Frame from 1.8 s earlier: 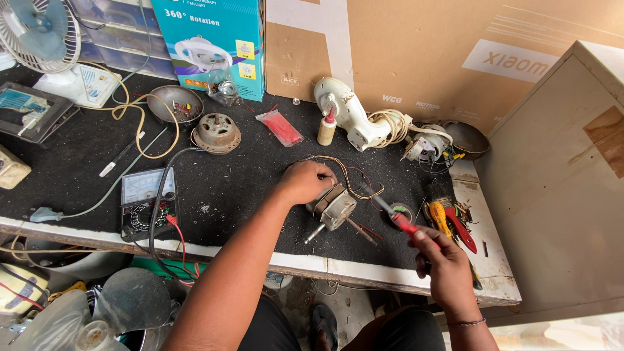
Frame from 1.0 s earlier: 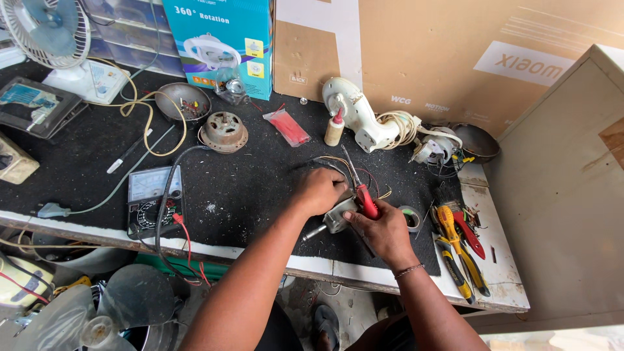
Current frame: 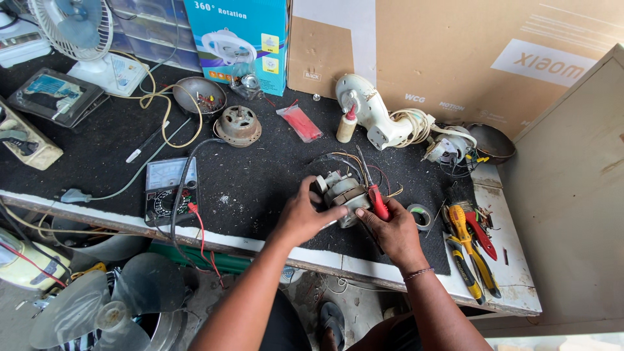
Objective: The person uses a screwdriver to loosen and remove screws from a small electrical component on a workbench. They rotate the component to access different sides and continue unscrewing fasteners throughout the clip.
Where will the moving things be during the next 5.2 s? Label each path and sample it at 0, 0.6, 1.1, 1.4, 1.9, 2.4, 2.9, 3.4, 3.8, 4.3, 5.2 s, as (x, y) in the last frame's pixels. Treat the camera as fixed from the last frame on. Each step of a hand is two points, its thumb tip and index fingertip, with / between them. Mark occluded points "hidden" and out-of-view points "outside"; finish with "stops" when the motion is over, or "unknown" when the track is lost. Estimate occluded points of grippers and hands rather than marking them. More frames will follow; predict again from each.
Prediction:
red-handled screwdriver: (373, 191) (433, 191) (457, 159) (404, 167) (393, 159) (409, 185) (388, 200) (387, 197) (405, 210) (412, 192) (382, 216)
metal fan motor with shaft and wires: (345, 199) (354, 206) (356, 208) (353, 209) (353, 210) (348, 202) (345, 202) (345, 203) (344, 198) (367, 189) (353, 207)
left hand: (346, 209)/(313, 178) (359, 231)/(345, 179) (362, 227)/(347, 185) (359, 226)/(344, 186) (360, 228)/(346, 187) (358, 223)/(335, 182) (359, 223)/(335, 181) (359, 226)/(335, 180) (358, 222)/(326, 179) (380, 216)/(346, 173) (359, 241)/(324, 207)
right hand: (360, 211)/(371, 202) (428, 205)/(420, 196) (414, 163)/(426, 155) (379, 186)/(386, 175) (371, 185)/(375, 176) (387, 203)/(390, 202) (365, 209)/(370, 210) (366, 209)/(370, 207) (374, 217)/(379, 213) (374, 204)/(383, 198) (367, 229)/(377, 204)

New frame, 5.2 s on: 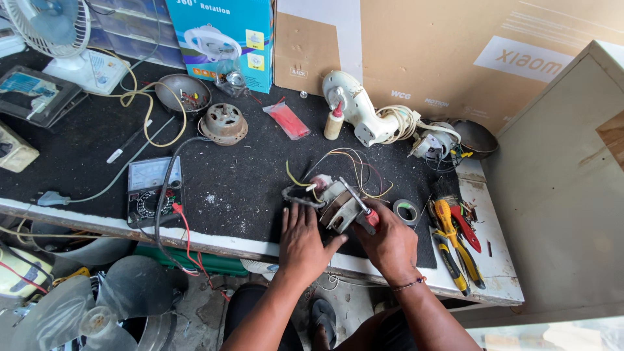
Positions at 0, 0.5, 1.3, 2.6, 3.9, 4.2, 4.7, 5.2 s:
red-handled screwdriver: (370, 214) (387, 227) (378, 257) (374, 253) (388, 240) (389, 238) (391, 241) (394, 240)
metal fan motor with shaft and wires: (340, 207) (338, 210) (336, 209) (343, 205) (351, 201) stops
left hand: (347, 240)/(312, 207) (342, 232)/(330, 201) (351, 235)/(329, 204) (345, 227)/(327, 203) (354, 235)/(362, 181) (355, 233)/(362, 180) (357, 235)/(363, 180) (359, 237)/(362, 180)
right hand: (355, 228)/(364, 202) (383, 254)/(388, 238) (381, 281)/(381, 252) (379, 277)/(380, 249) (391, 260)/(384, 239) (395, 260)/(391, 233) (396, 252)/(383, 253) (404, 258)/(394, 238)

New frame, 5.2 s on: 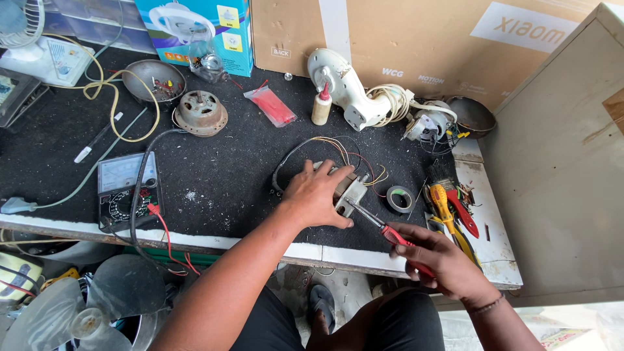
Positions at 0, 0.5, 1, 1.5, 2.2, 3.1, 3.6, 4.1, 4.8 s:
red-handled screwdriver: (387, 230) (390, 228) (388, 231) (389, 228) (392, 223) (391, 228) (391, 229) (390, 229) (415, 223)
left hand: (350, 229)/(351, 166) (349, 224)/(346, 154) (325, 192)/(335, 184) (327, 191)/(334, 184) (326, 192)/(334, 183) (325, 193)/(334, 183) (326, 195)/(334, 185) (324, 193)/(330, 187) (272, 191)/(274, 188)
right hand: (398, 250)/(387, 228) (403, 251)/(404, 224) (420, 236)/(404, 240) (416, 240)/(404, 241) (420, 233)/(411, 229) (410, 245)/(408, 238) (409, 253)/(412, 240) (406, 250)/(404, 238) (432, 245)/(430, 235)

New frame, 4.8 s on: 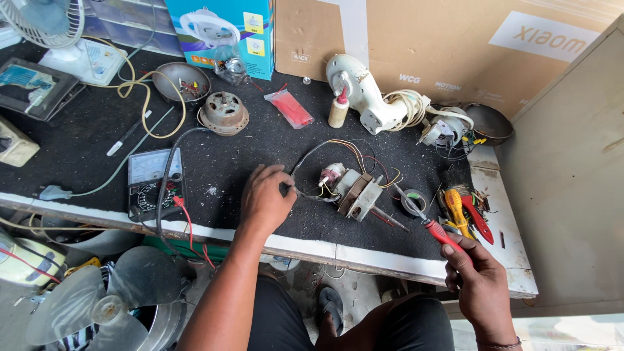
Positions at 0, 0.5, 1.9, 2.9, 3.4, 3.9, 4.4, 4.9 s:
red-handled screwdriver: (430, 225) (430, 222) (405, 225) (407, 222) (408, 218) stops
left hand: (290, 188)/(292, 186) (306, 185)/(306, 161) (367, 216)/(359, 181) stops
right hand: (447, 248)/(445, 238) (445, 246)/(445, 236) (418, 248)/(420, 238) (424, 234)/(407, 239) (409, 238)/(416, 219) (419, 240)/(421, 217) (423, 235)/(423, 226) (422, 228)/(425, 217)

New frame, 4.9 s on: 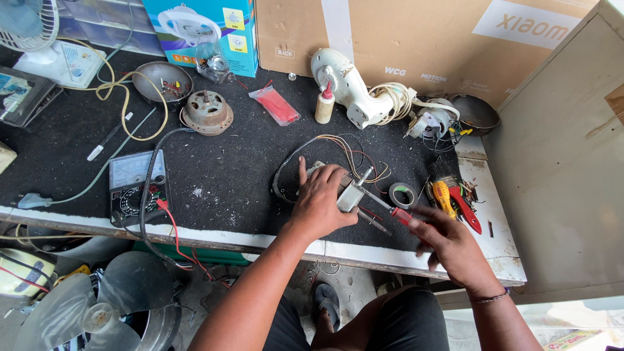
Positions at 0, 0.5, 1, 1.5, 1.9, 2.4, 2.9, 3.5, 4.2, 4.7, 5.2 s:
red-handled screwdriver: (397, 212) (397, 211) (395, 211) (396, 210) (398, 205) (398, 207) (419, 190) (378, 167) (399, 163) (391, 162) (381, 166)
left hand: (353, 213)/(346, 175) (357, 210)/(346, 175) (356, 210)/(345, 176) (347, 176)/(344, 170) (340, 169)/(345, 167) (342, 170)/(341, 167) (339, 167)/(341, 164) (344, 171)/(345, 165) (350, 165)/(352, 160) (349, 176)/(353, 168) (347, 178)/(352, 173)
right hand: (409, 221)/(412, 210) (419, 221)/(413, 208) (417, 221)/(407, 222) (415, 222)/(406, 221) (413, 221)/(415, 209) (411, 223)/(415, 214) (412, 215)/(415, 198) (357, 182)/(361, 183) (372, 179)/(376, 179) (365, 177)/(368, 171) (361, 183)/(366, 179)

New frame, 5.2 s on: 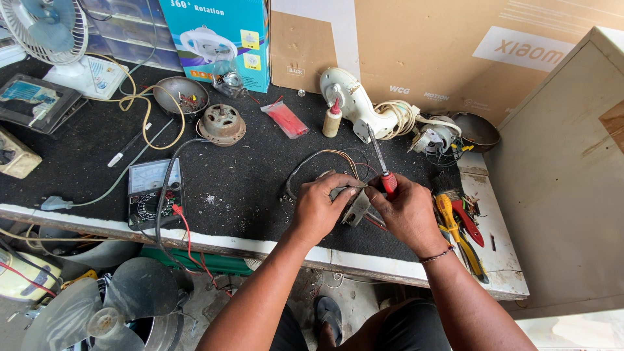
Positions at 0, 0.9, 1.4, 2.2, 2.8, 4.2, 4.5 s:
red-handled screwdriver: (387, 177) (388, 185) (384, 191) (382, 194) (412, 201) (423, 220) (416, 212)
small metal screw: (359, 188) (358, 190) (356, 194) (353, 198) (273, 186) (272, 201) (272, 201)
left hand: (355, 188)/(360, 183) (352, 191)/(359, 184) (353, 196)/(357, 171) (349, 202)/(357, 176) (275, 187)/(278, 182) (336, 216)/(358, 186) (335, 222)/(359, 184)
right hand: (368, 193)/(372, 189) (367, 192)/(369, 208) (362, 196)/(357, 208) (359, 197)/(354, 208) (390, 203)/(388, 214) (410, 232)/(404, 224) (413, 224)/(413, 213)

